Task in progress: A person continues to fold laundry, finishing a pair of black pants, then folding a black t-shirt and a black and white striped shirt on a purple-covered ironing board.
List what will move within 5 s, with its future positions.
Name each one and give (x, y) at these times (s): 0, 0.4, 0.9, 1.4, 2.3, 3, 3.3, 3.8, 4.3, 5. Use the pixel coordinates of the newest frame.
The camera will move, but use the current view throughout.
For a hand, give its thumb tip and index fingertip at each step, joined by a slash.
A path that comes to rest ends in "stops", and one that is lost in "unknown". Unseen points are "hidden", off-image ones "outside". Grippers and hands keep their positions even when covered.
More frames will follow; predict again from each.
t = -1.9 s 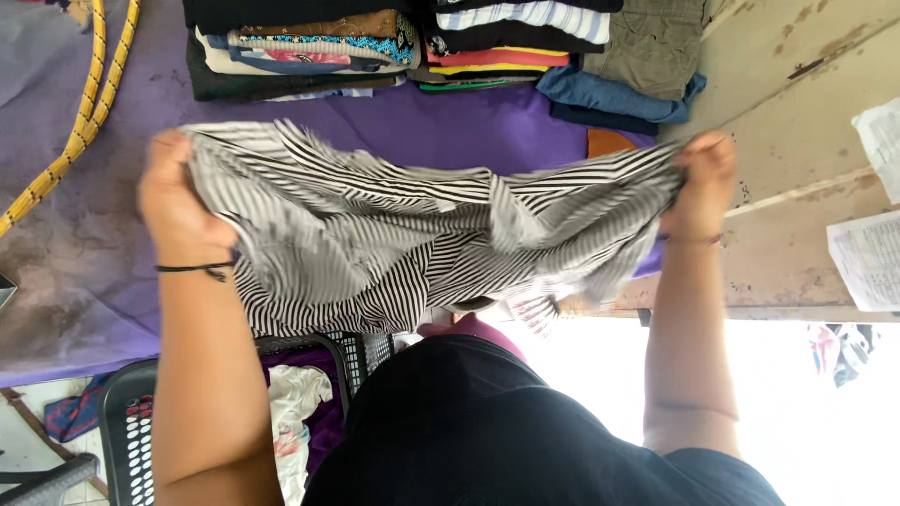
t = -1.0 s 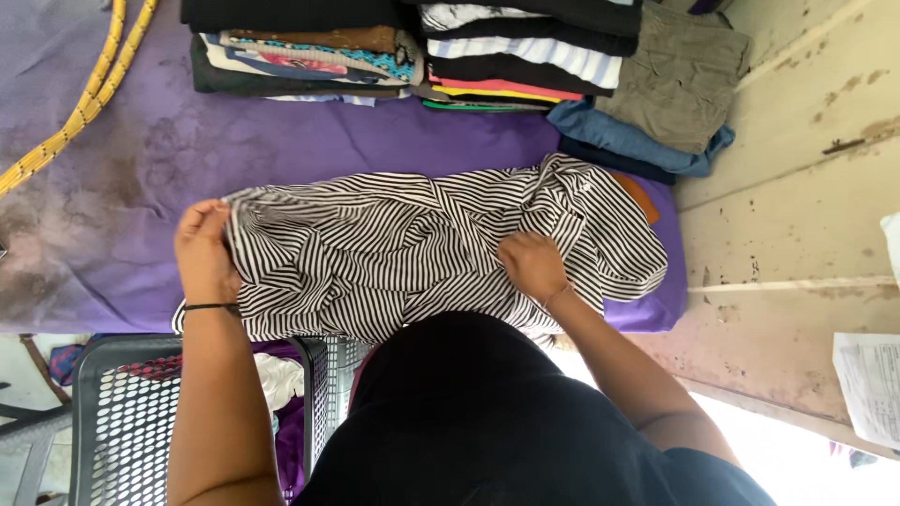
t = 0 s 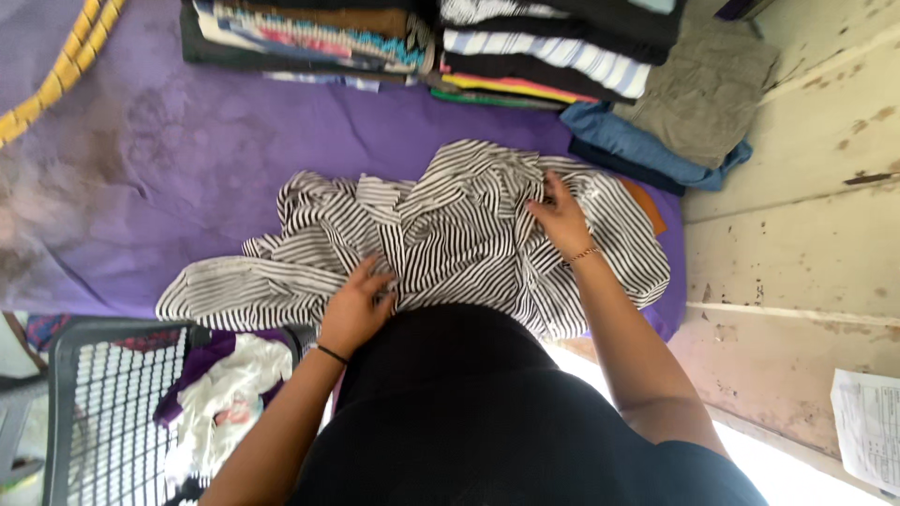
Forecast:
black and white striped shirt: (443, 242) (431, 250) (431, 252) (419, 253) (425, 245) stops
left hand: (390, 297)/(392, 281) (388, 297)/(381, 282) (400, 253)/(394, 247) (376, 245)/(384, 245) (401, 244)/(407, 240) (412, 243)/(419, 237) (422, 247)/(420, 241) stops
right hand: (528, 202)/(550, 175) (523, 215)/(522, 191) (484, 246)/(471, 240) (457, 222)/(438, 218) (425, 240)/(430, 239) (427, 238)/(424, 236) (426, 240)/(423, 239) (431, 240)/(428, 235) stops

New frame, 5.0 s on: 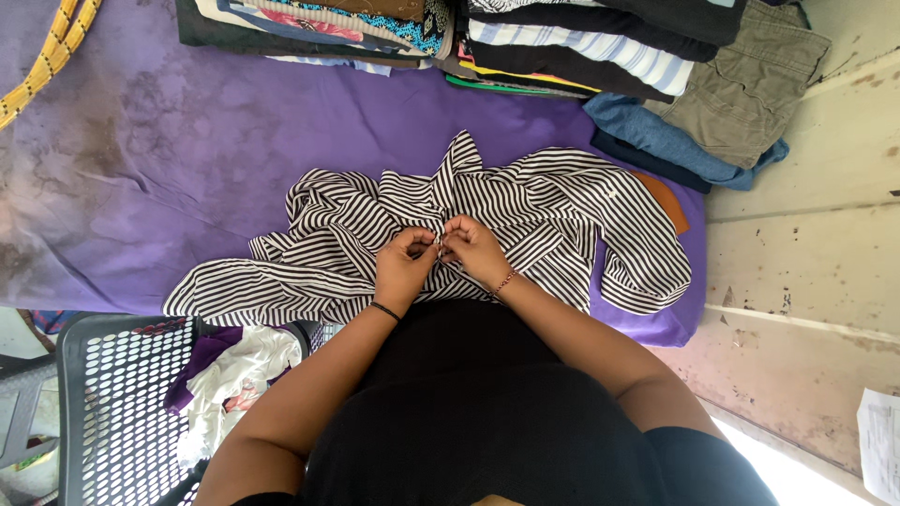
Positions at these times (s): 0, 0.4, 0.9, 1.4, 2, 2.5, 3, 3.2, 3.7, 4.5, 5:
left hand: (435, 244)/(433, 236) (435, 241)/(438, 237) (417, 244)/(416, 234) (407, 261)/(408, 258) (425, 268)/(432, 258) (432, 270)/(432, 262) (436, 273)/(438, 265) (439, 274)/(438, 267) (441, 259)/(446, 256) (427, 263)/(426, 257) (442, 284)/(445, 277)
right hand: (447, 239)/(444, 231) (445, 238)/(445, 229) (473, 204)/(468, 197) (472, 254)/(474, 252) (447, 266)/(446, 258) (445, 268)/(445, 260) (446, 263)/(444, 255) (444, 265)/(446, 254) (455, 256)/(456, 249) (461, 282)/(463, 279) (456, 286)/(455, 284)

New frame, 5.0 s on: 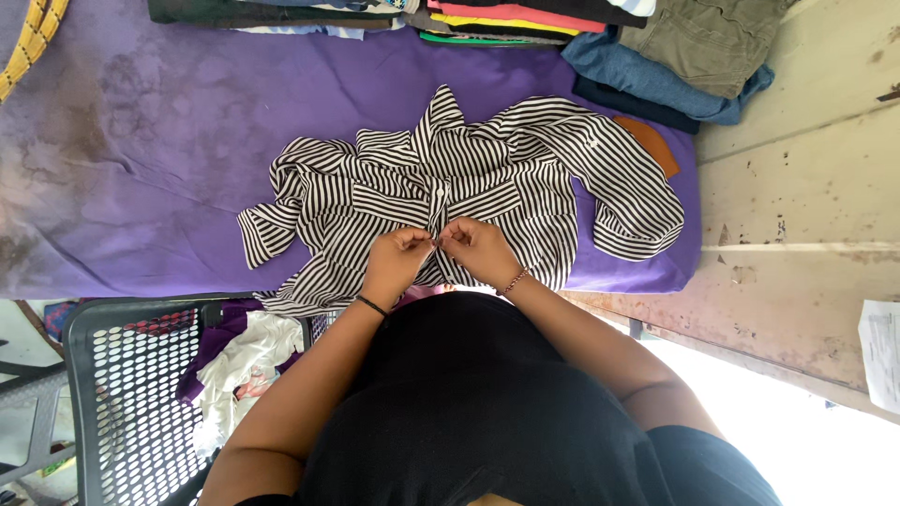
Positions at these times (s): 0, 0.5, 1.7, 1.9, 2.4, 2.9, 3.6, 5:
black and white striped shirt: (440, 208) (439, 208) (439, 211) (440, 211) (433, 211) (430, 223) stops
left hand: (431, 243)/(434, 237) (431, 246)/(432, 239) (424, 260)/(418, 250) (422, 270)/(417, 260) (417, 263)/(417, 254) (405, 266)/(404, 259) (405, 278)/(406, 270) (417, 287)/(419, 274)
right hand: (445, 243)/(443, 242) (441, 241)/(437, 237) (440, 268)/(441, 266) (440, 276)/(440, 266) (445, 256)/(448, 253) (456, 271)/(448, 265) (434, 287)/(437, 286) (431, 279)/(425, 283)

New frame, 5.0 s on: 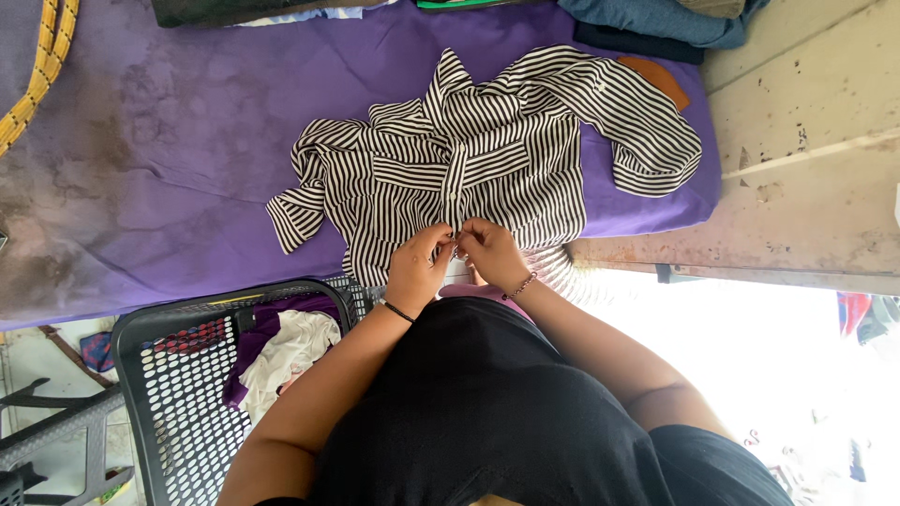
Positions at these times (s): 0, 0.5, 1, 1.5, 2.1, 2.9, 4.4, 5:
left hand: (451, 245)/(451, 231) (439, 209)/(430, 197) (393, 211)/(391, 182) (436, 198)/(435, 184) (430, 204)/(427, 197) (439, 224)/(438, 216) (438, 232)/(438, 228) (445, 228)/(448, 220)
right hand: (462, 238)/(457, 242) (470, 194)/(464, 203) (472, 196)/(462, 186) (462, 176)/(454, 154) (456, 197)/(454, 194) (453, 229)/(454, 220) stops

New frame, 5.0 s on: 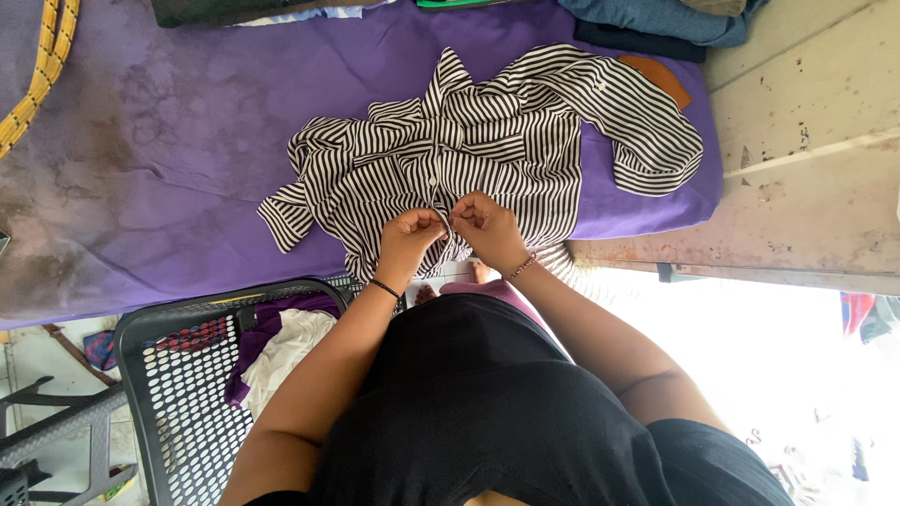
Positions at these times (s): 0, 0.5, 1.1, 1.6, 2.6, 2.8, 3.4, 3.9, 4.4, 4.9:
left hand: (444, 227)/(447, 219) (444, 221)/(445, 214) (386, 135)/(382, 124) (412, 176)/(406, 170) (405, 190)/(411, 190) (409, 216)/(410, 203) (423, 218)/(423, 213) (429, 226)/(428, 220) (421, 225)/(432, 220) (437, 226)/(437, 221)
right hand: (456, 224)/(455, 213) (457, 219)/(458, 210) (504, 173)/(503, 164) (458, 208)/(458, 199) (442, 205)/(435, 196) (445, 204)/(439, 191) (446, 212)/(447, 206) (439, 224)/(440, 213) (440, 221)/(442, 206) (446, 218)/(445, 206)

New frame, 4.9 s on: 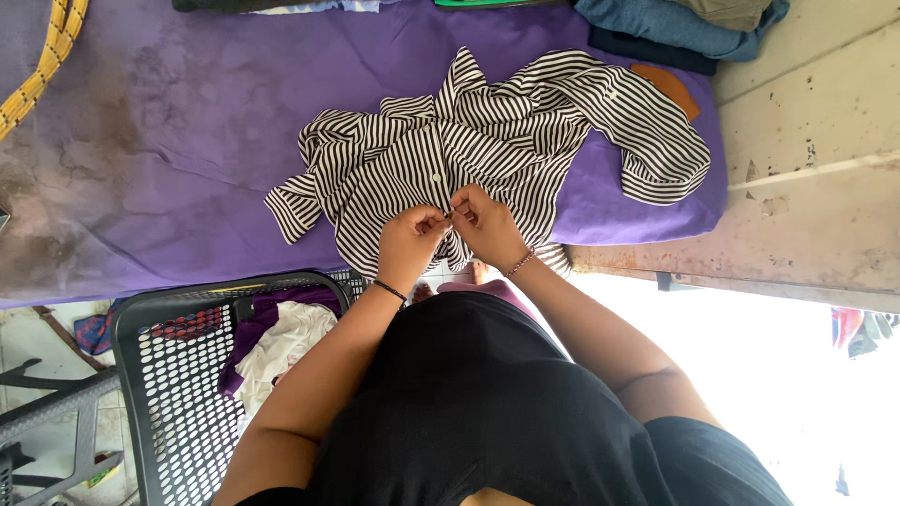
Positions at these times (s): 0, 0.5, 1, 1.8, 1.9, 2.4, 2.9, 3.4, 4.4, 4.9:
black and white striped shirt: (444, 167) (445, 170) (445, 171) (443, 166) (443, 165) (443, 167) (443, 169) (441, 168) (452, 170) (469, 165)
left hand: (446, 225)/(446, 220) (412, 175)/(412, 182) (419, 155)/(407, 149) (425, 193)/(425, 193) (424, 194)/(428, 195) (426, 217)/(430, 195) (429, 217)/(424, 198) (432, 215)/(428, 203) (444, 229)/(439, 215) (360, 116)/(345, 90)
right hand: (455, 217)/(454, 205) (451, 231)/(454, 209) (475, 174)/(470, 157) (483, 192)/(474, 182) (468, 202)/(459, 197) (462, 210)/(464, 203) (450, 219)/(454, 215) (446, 222)/(449, 210) (457, 226)/(457, 214) (550, 119)/(544, 110)

